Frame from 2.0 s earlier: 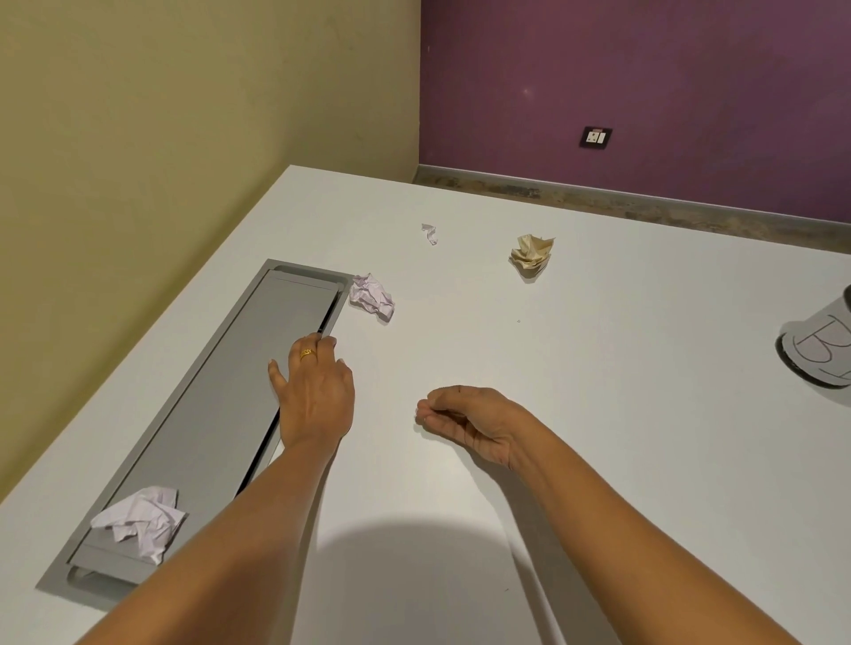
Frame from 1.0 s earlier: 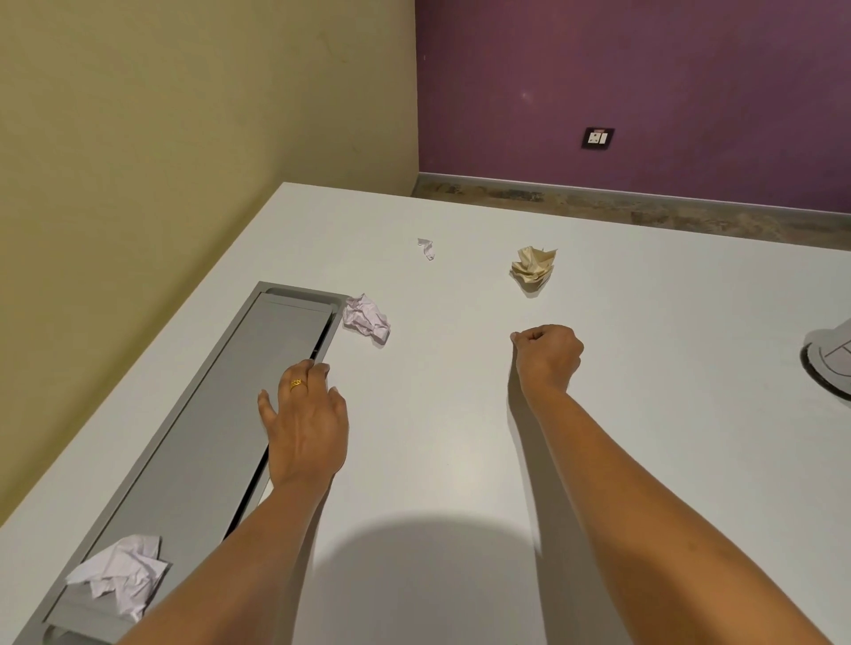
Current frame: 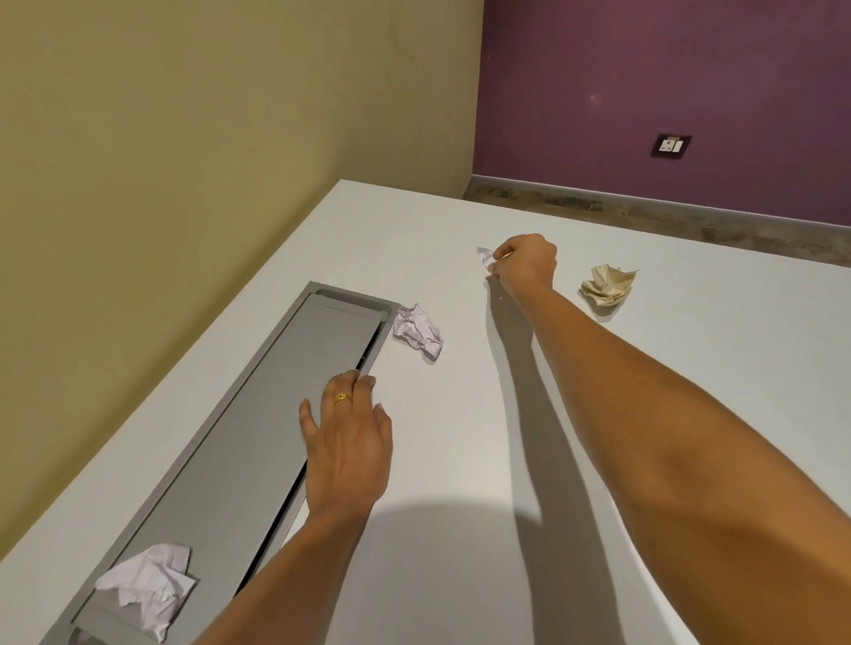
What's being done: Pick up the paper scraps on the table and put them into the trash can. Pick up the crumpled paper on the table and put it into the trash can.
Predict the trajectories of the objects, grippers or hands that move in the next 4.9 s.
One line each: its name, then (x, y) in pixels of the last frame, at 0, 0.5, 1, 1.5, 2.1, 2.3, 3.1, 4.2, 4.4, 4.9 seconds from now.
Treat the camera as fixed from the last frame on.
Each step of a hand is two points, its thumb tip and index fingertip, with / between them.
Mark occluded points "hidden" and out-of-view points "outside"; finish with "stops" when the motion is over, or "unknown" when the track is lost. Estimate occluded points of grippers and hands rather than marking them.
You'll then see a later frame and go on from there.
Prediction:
small white paper scrap: (485, 254) hidden hidden hidden hidden outside outside hidden hidden hidden
crumpled tan paper: (608, 286) (608, 286) (608, 286) (608, 286) (608, 286) (608, 286) (608, 286) (597, 312) (619, 337) (782, 384)
left hand: (370, 409)/(368, 385) (368, 407)/(370, 383) (370, 411)/(367, 386) (369, 414)/(367, 387) (571, 468)/(556, 429) (570, 473)/(549, 435) (565, 468)/(540, 432) (571, 463)/(544, 423) (568, 465)/(543, 428) (564, 470)/(541, 436)
right hand: (498, 260)/(497, 252) (488, 256)/(479, 251) (491, 306)/(490, 310) (566, 460)/(549, 463) outside outside outside (590, 324)/(600, 291) (629, 337)/(626, 322) (804, 388)/(793, 404)

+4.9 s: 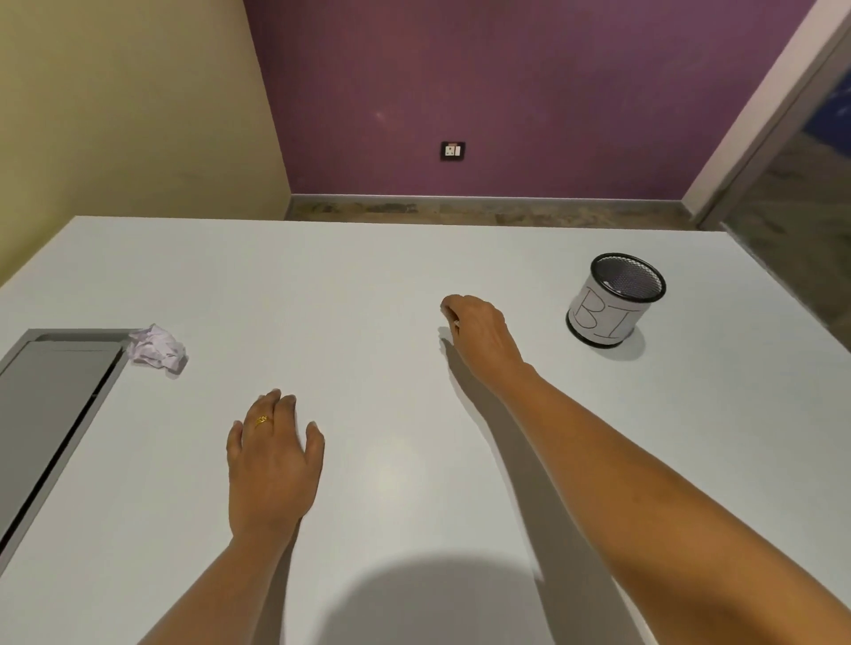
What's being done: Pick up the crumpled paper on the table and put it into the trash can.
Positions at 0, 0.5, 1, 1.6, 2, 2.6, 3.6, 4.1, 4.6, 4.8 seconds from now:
crumpled tan paper: (452, 317) (581, 276) (634, 235) hidden hidden hidden hidden hidden hidden hidden
crumpled tan paper: outside outside outside outside outside hidden (649, 644) (631, 441) (619, 305) (614, 272)
left hand: (306, 432)/(287, 410) (304, 433)/(287, 414) (305, 432)/(287, 411) (305, 429)/(286, 410) (303, 430)/(286, 411) (399, 544)/(385, 492) outside/(464, 585) (485, 533)/(462, 485) (442, 445)/(418, 411) (436, 428)/(413, 395)
right hand: (460, 315)/(456, 329) (566, 245)/(580, 300) (609, 225)/(628, 235) (595, 264)/(612, 262) (620, 302)/(626, 292) (666, 625)/(685, 571) outside (633, 507)/(694, 605) (638, 344)/(627, 318) (637, 296)/(632, 256)

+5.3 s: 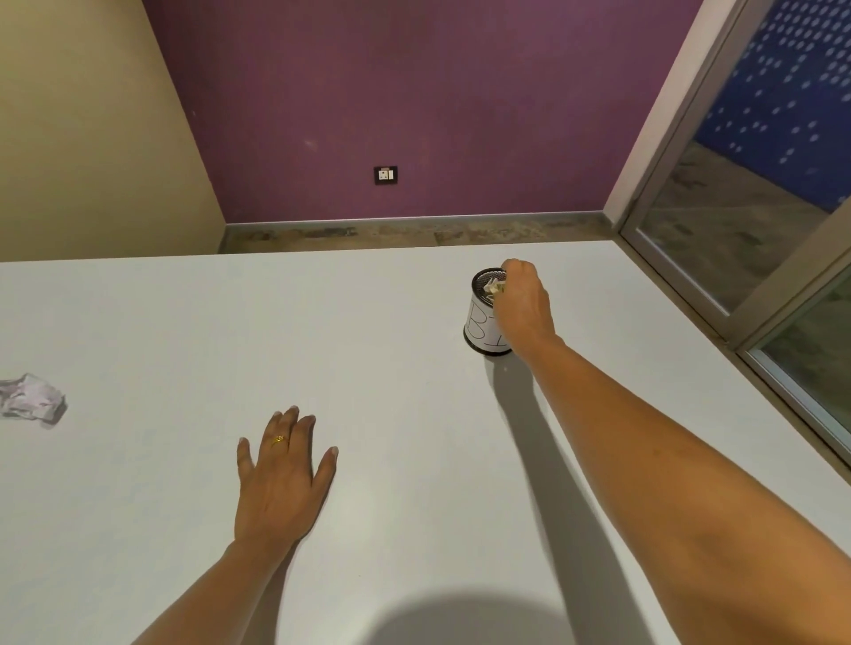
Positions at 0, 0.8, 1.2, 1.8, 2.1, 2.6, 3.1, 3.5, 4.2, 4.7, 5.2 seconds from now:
crumpled tan paper: (495, 287) (514, 289) stops
small crumpled white paper: (31, 399) (31, 399) (31, 399) (18, 401) (57, 431) (134, 465) (329, 393) (465, 291) hidden hidden (495, 293)
left hand: (331, 443)/(310, 417) (89, 528)/(60, 509) (31, 544)/(6, 524) (39, 545)/(6, 515) (31, 544)/(5, 522) (35, 556)/(13, 537) (259, 471)/(251, 454) (315, 454)/(303, 431) (319, 451)/(305, 433) (318, 453)/(305, 434) (311, 466)/(301, 438)
right hand: (513, 288)/(506, 272) (261, 380)/(250, 387) (96, 430)/(84, 421) (29, 435)/(18, 407) (70, 432)/(59, 421) (148, 468)/(145, 463) (343, 397)/(334, 387) (475, 303)/(467, 299) (458, 285)/(483, 294) (462, 279)/(480, 291) (454, 338)/(454, 324)

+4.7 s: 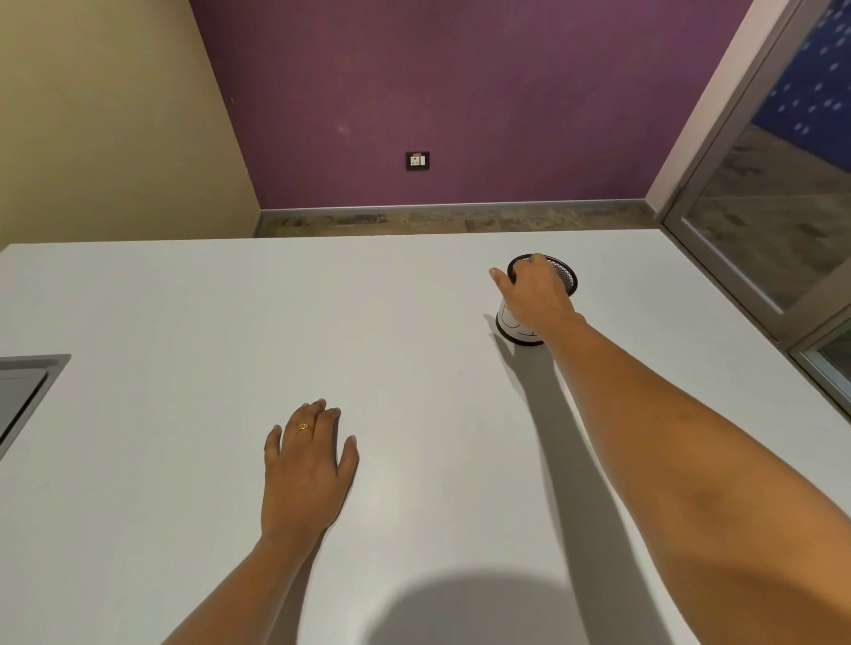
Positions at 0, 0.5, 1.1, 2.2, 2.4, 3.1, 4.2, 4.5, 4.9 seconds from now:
large crumpled white paper: outside outside outside outside outside (338, 592) (562, 261) (532, 275) (535, 282)
left hand: (346, 438)/(334, 419) (340, 451)/(330, 422) (174, 605)/(160, 555) outside outside (332, 589)/(355, 584) (382, 425)/(365, 403) stops
right hand: (497, 266)/(516, 280) (488, 328)/(488, 314) (373, 569)/(385, 509) outside/(386, 584) outside/(388, 593) (323, 636)/(359, 518) (552, 247)/(547, 257) (533, 284)/(528, 281) (518, 293)/(528, 291)

